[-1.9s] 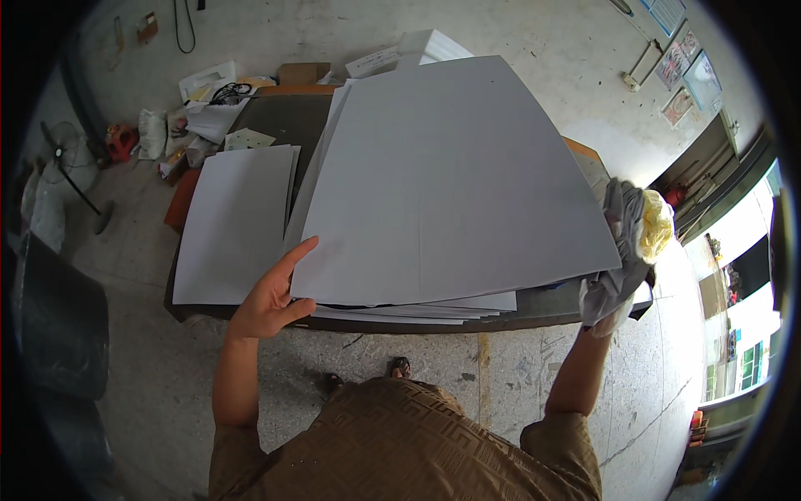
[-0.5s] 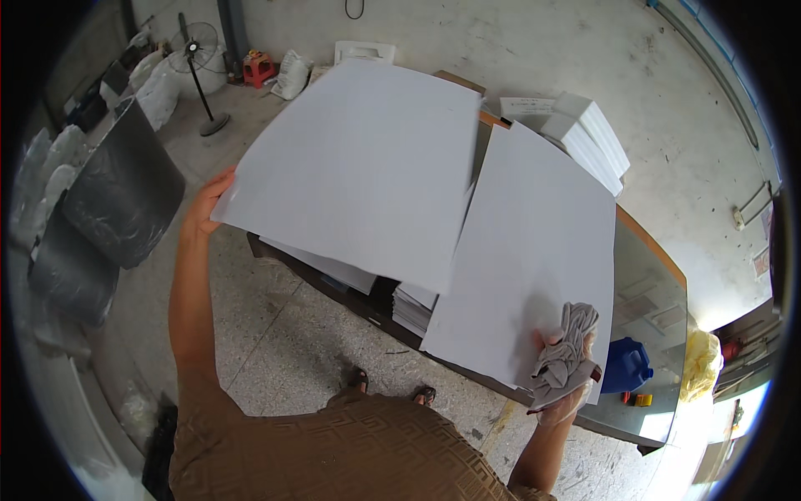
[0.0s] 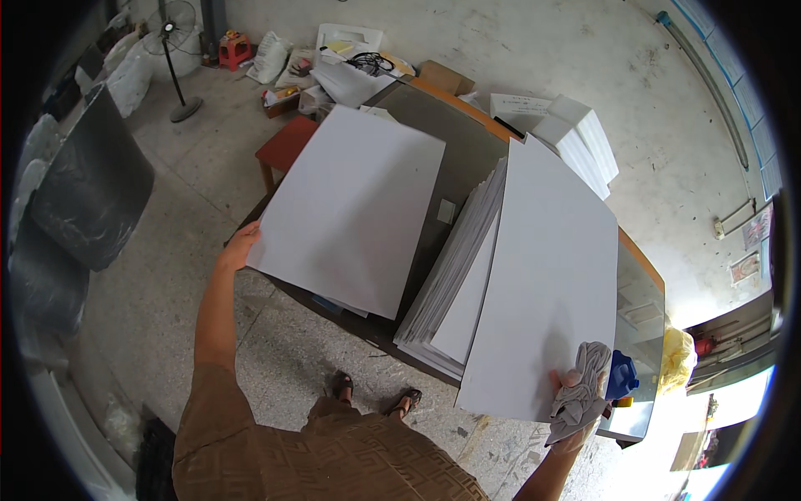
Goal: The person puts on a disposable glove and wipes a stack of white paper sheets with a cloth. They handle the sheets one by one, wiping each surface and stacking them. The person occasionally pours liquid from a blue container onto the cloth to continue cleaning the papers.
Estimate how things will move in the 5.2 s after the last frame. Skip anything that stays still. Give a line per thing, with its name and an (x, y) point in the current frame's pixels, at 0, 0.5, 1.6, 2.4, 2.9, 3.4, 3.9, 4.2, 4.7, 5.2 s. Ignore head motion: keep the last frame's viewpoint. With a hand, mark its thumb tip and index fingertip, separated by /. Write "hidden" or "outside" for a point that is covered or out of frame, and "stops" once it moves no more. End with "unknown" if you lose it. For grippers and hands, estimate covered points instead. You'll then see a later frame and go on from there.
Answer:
grey cloth with dark red trim: (581, 391) (581, 396) (494, 321) (522, 203) (541, 154) (514, 343) (563, 173) (529, 397) (591, 193) (564, 391)
large white paper sheet: (548, 273) (547, 293) (565, 292) (541, 276) (530, 267) (549, 271) (530, 271) (548, 276) (534, 272) (545, 281)
left hand: (259, 229)/(264, 221) (305, 230)/(302, 213) (464, 372)/(480, 367) (473, 388)/(477, 381) (467, 384)/(466, 387) (467, 385)/(463, 385) (464, 392)/(456, 390) (467, 388)/(459, 383) (457, 397)/(448, 395) (456, 395)/(448, 382)
right hand: (608, 378)/(597, 358) (606, 379)/(593, 358) (498, 334)/(493, 301) (520, 204)/(513, 181) (534, 163)/(530, 141) (521, 353)/(507, 323) (560, 181)/(557, 161) (534, 396)/(527, 376) (584, 199)/(583, 178) (555, 403)/(560, 376)

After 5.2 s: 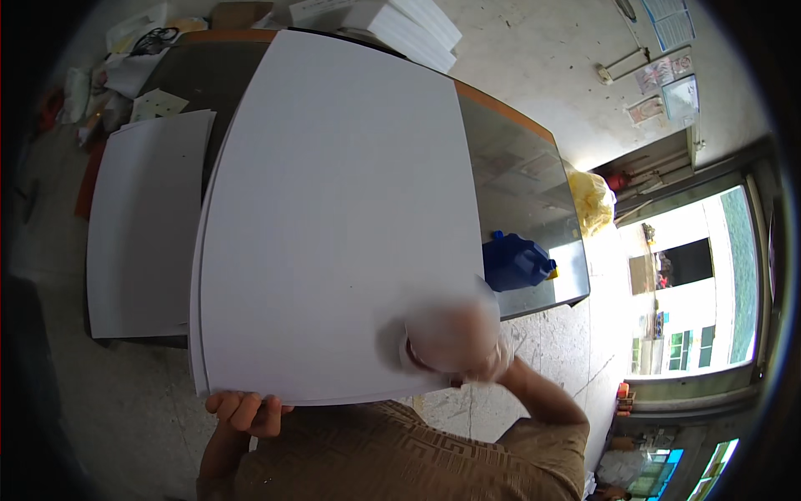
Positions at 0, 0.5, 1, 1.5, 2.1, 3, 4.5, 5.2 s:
grey cloth with dark red trim: (436, 341) (441, 92) (451, 213) (515, 350) (512, 317) (512, 355) (264, 257) (297, 74)
large white paper sheet: (344, 213) (337, 208) (344, 208) (329, 238) (358, 224) (74, 194) (143, 230) (143, 230)
large white paper sheet: hidden hidden hidden hidden hidden (324, 230) (323, 206) (291, 226)
left hand: (290, 410)/(272, 401) (285, 408)/(271, 407) (277, 400)/(269, 392) (231, 412)/(209, 388) (199, 388)/(200, 357) (75, 336)/(73, 324) (288, 388)/(277, 393) (279, 394)/(271, 404)
right hand: (435, 354)/(417, 331) (430, 98)/(427, 78) (446, 224)/(445, 194) (522, 347)/(525, 318) (537, 295)/(513, 274) (545, 345)/(526, 316) (268, 266)/(242, 229) (289, 88)/(281, 68)

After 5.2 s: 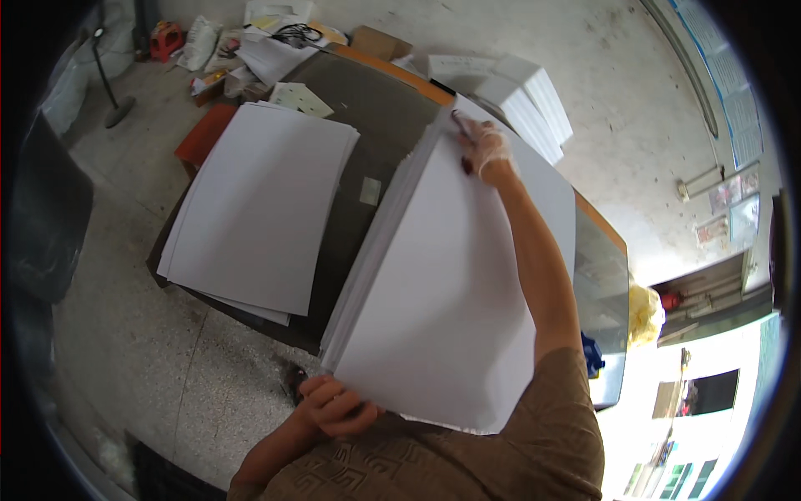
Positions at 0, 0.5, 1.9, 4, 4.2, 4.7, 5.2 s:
grey cloth with dark red trim: (467, 138) (451, 316) (535, 152) (547, 420) (552, 418) (564, 418) (563, 432)
large white paper sheet: (451, 269) (480, 264) (469, 264) (484, 287) (489, 295) (413, 249) (258, 175)
left hand: (380, 403)/(372, 409) (377, 402)/(367, 408) (371, 411)/(352, 414) (348, 402)/(336, 366) (373, 413)/(371, 379) (331, 349)/(337, 320) (197, 271)/(200, 262)
right hand: (457, 147)/(454, 126) (454, 324)/(446, 292) (527, 150)/(529, 135) (556, 416)/(564, 391) (565, 416)/(568, 389) (582, 418)/(583, 390) (574, 437)/(585, 413)

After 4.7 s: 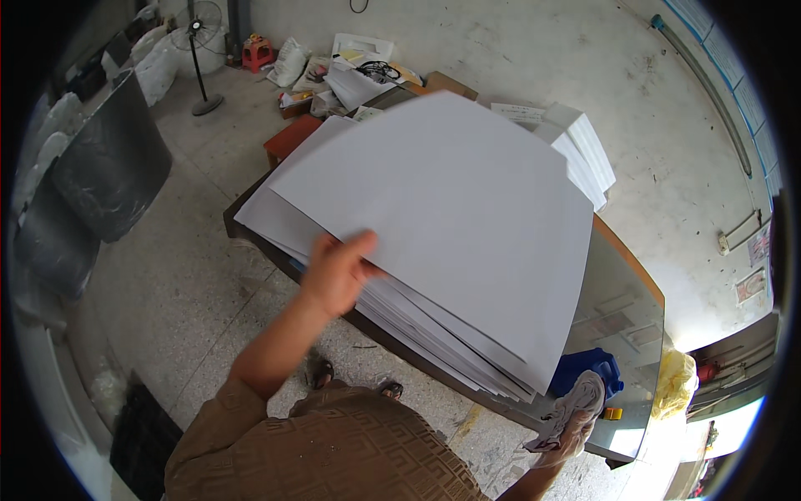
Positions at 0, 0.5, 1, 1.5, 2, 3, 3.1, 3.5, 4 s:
grey cloth with dark red trim: (569, 410) (567, 420) (532, 375) (428, 248) (417, 271) (488, 211) (464, 297) (517, 212) (530, 223)
large white paper sheet: (444, 213) (338, 162) (334, 192) stops
large white paper sheet: hidden (494, 234) (494, 234) (494, 234) (495, 233) (483, 218) (493, 218) (488, 217) (487, 220)
left hand: (369, 233)/(378, 220) (273, 215)/(277, 210) (288, 244)/(282, 242) (396, 316)/(399, 296) (404, 321)/(401, 306) (392, 329)/(387, 317) (393, 329)/(387, 315) (389, 340)/(382, 325) (387, 336)/(377, 315)
right hand: (587, 407)/(592, 384) (577, 424)/(592, 405) (529, 380)/(565, 346) (423, 292)/(439, 237) (422, 283)/(414, 242) (488, 231)/(481, 199) (464, 317)/(456, 275) (513, 219)/(517, 199) (526, 195)/(535, 184)

